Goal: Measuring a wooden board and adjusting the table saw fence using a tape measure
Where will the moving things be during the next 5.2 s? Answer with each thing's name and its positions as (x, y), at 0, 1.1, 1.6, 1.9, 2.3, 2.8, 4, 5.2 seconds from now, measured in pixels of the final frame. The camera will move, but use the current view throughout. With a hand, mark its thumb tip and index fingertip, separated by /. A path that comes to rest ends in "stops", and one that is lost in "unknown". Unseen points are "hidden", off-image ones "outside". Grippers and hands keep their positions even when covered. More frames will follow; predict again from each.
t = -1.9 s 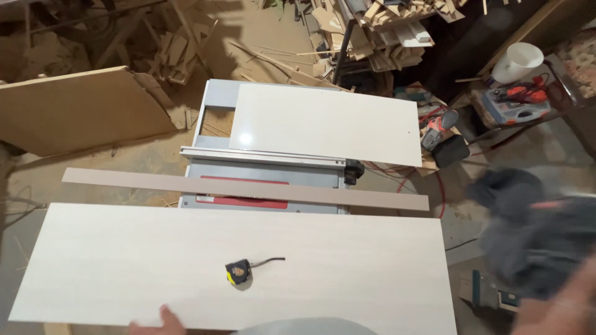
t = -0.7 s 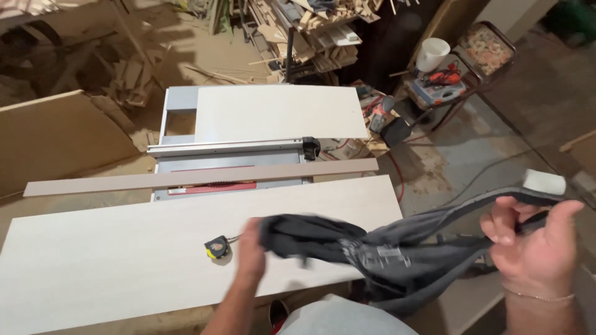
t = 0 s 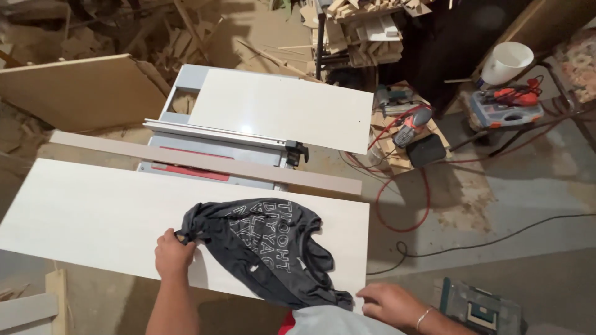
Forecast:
dark printed T-shirt: (267, 249) (266, 245) (266, 245) (266, 245) (266, 245) (266, 247) (258, 235) (244, 195)
black and yellow tape measure: (183, 238) (307, 276) (297, 254) (298, 244) (296, 245) (300, 244) (300, 244) (297, 213)
short glossy white panel: (282, 111) (282, 111) (282, 111) (282, 111) (278, 108) (259, 101) stops
left hand: (191, 245)/(173, 236) (326, 270)/(300, 272) (312, 245)/(291, 253) (307, 231)/(287, 242) (311, 232)/(288, 250) (319, 284)/(313, 315) (288, 262)/(278, 260) (304, 203)/(293, 200)
right hand: (363, 308)/(358, 296) (437, 215)/(426, 215) (394, 185)/(386, 181) (375, 148)/(377, 156) (349, 135)/(352, 149) (329, 131)/(335, 138) (324, 232)/(305, 227) (302, 170)/(303, 169)

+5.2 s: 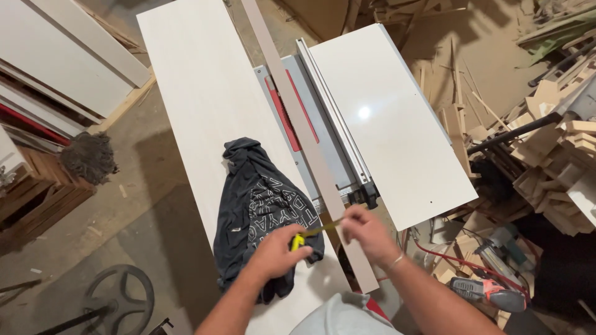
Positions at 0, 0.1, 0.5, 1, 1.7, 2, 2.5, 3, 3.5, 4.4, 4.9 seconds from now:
dark printed T-shirt: (263, 219) (263, 219) (263, 219) (263, 219) (263, 219) (263, 219) (263, 219) (263, 219) (263, 219) (234, 191) (225, 186)
black and yellow tape measure: (298, 243) (285, 238) (254, 229) (255, 224) (248, 203) (248, 200) (252, 196) (249, 197) (247, 197) (243, 201) (252, 205)
short glossy white panel: (391, 126) (391, 126) (391, 126) (391, 126) (391, 126) (391, 126) (391, 126) (389, 126) (389, 114) (382, 102) (382, 102)
left hand: (309, 250)/(307, 234) (296, 243)/(293, 233) (263, 213)/(265, 213) (260, 205)/(263, 207) (254, 185)/(255, 187) (254, 182)/(255, 184) (254, 180)/(256, 183) (251, 179)/(253, 183) (248, 180)/(251, 186) (240, 183)/(244, 185) (255, 183)/(257, 186)
right hand: (341, 225)/(344, 225) (367, 205)/(371, 204) (366, 211)/(367, 214) (370, 198)/(370, 201) (369, 198)/(369, 201) (370, 199)/(367, 206) (372, 200)/(373, 215) (442, 193)/(452, 200) (442, 183)/(431, 187) (274, 228)/(272, 207) (350, 183)/(360, 164)

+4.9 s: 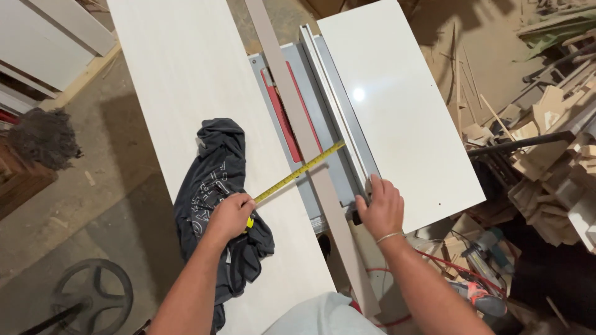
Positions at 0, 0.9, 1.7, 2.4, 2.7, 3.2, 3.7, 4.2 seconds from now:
black and yellow tape measure: (248, 223) (250, 213) (255, 212) (254, 213) (255, 212) (254, 230) (265, 238) (265, 239)
left hand: (253, 201)/(254, 203) (257, 196)/(257, 198) (259, 195)/(259, 198) (260, 194)/(259, 197) (259, 194)/(259, 196) (262, 210)/(261, 212) (270, 218)/(272, 221) (271, 220)/(270, 222)
right hand: (357, 200)/(369, 180) (363, 196)/(373, 190) (364, 198)/(375, 192) (363, 198)/(375, 194) (363, 198)/(375, 195) (367, 208)/(379, 191) stops

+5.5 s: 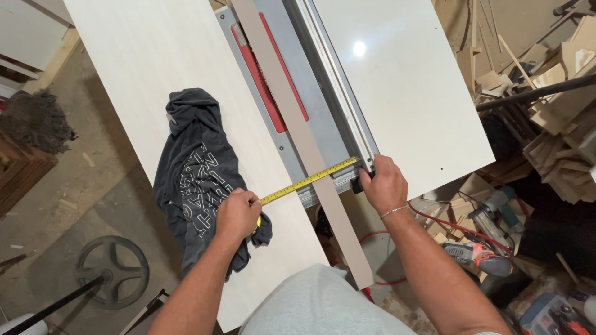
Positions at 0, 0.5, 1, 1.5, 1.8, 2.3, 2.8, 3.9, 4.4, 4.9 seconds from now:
black and yellow tape measure: (256, 222) (257, 222) (256, 223) (229, 198) (176, 110) (180, 72) (181, 65) stops
left hand: (259, 203)/(257, 207) (259, 203)/(257, 207) (258, 204)/(257, 208) (233, 176)/(234, 177) (180, 87)/(183, 92) (187, 49)/(189, 55) (186, 45)/(190, 48) stops
right hand: (362, 173)/(374, 161) (361, 173)/(373, 165) (362, 172)/(373, 168) (361, 174)/(372, 169) (362, 173)/(374, 170) stops

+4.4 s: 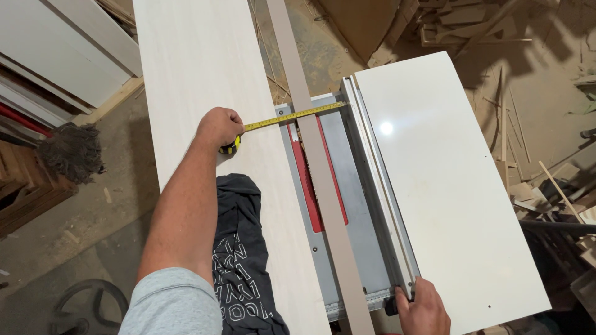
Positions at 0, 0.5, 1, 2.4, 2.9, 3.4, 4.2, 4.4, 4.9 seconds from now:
black and yellow tape measure: (231, 145) (231, 144) (216, 159) (261, 334) (273, 329) (274, 330) (272, 330) (272, 330) (238, 248)
left hand: (239, 130)/(242, 132) (239, 129)/(242, 131) (230, 140)/(229, 142) (276, 307)/(278, 306) (274, 302)/(271, 309) (271, 302)/(269, 313) (274, 303)/(271, 310) (275, 303)/(273, 307) (235, 226)/(237, 230)

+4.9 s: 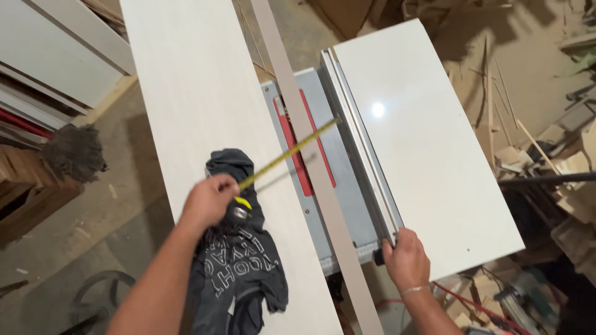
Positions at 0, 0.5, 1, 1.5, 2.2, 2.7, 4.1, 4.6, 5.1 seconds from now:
black and yellow tape measure: (239, 209) (217, 134) (224, 124) (222, 117) (224, 115) (224, 114) (262, 283) (268, 288) (272, 291)
left hand: (235, 190)/(237, 193) (220, 112)/(224, 118) (230, 100)/(232, 106) (229, 94)/(230, 100) (226, 92)/(228, 97) (228, 91)/(228, 96) (278, 259)/(279, 259) (279, 261)/(279, 262) (281, 265)/(278, 268)

